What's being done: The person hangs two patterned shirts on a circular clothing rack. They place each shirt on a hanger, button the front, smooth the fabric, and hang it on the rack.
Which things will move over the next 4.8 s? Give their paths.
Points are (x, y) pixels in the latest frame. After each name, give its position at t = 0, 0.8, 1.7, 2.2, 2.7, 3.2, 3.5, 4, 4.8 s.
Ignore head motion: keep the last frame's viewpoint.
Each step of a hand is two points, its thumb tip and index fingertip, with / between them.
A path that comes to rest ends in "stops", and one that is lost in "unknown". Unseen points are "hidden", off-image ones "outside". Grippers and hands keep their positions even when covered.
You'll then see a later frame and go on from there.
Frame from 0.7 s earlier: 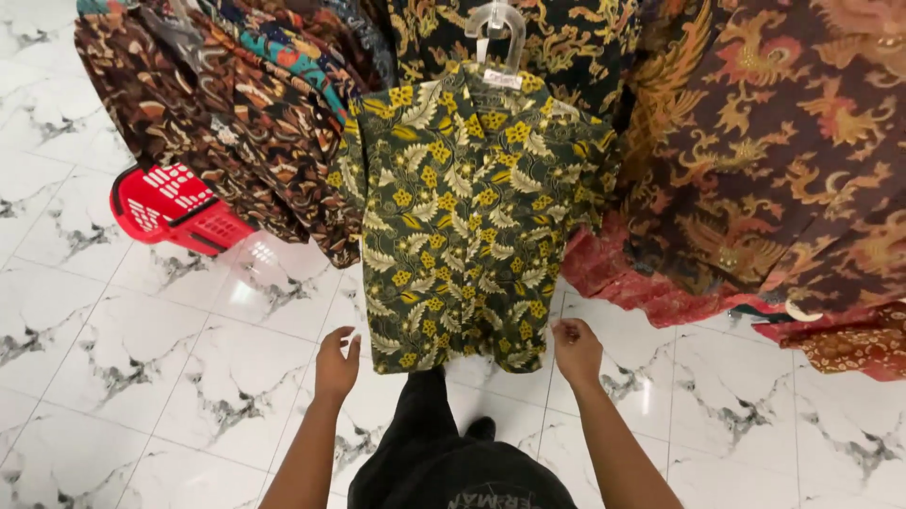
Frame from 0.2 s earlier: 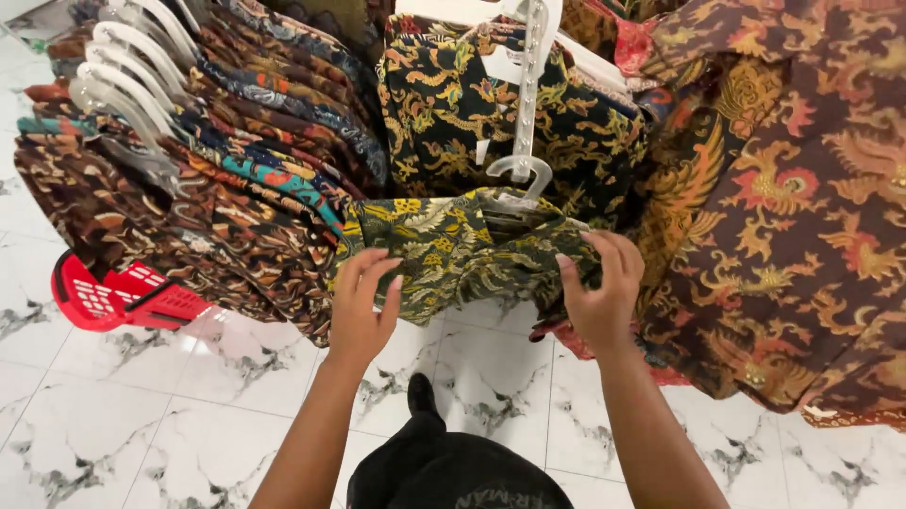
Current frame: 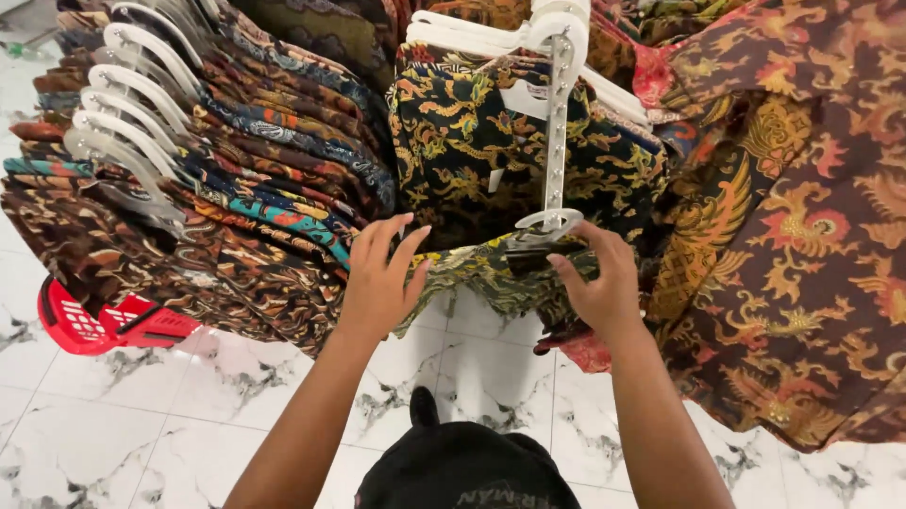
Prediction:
green and yellow leaf-patterned shirt on a hanger: (481, 276) (490, 258) (512, 197) (513, 192) (512, 186) (517, 179) (521, 186) stops
empty clear plastic hanger: hidden hidden hidden hidden hidden (593, 51) (596, 52) (664, 74) (699, 266)
left hand: (428, 260)/(427, 232) (475, 182)/(477, 177) (437, 118)/(436, 107) (467, 115)/(463, 99) (470, 117)/(466, 103) (475, 102)/(473, 79) (492, 92)/(503, 51) (492, 93)/(501, 55) (460, 167)/(467, 145)
right hand: (557, 257)/(575, 233) (601, 199)/(599, 210) (636, 102)/(634, 94) (586, 31)/(584, 22) (585, 34)/(581, 29) outside outside/(608, 2) (644, 38)/(657, 53) (694, 243)/(699, 260)

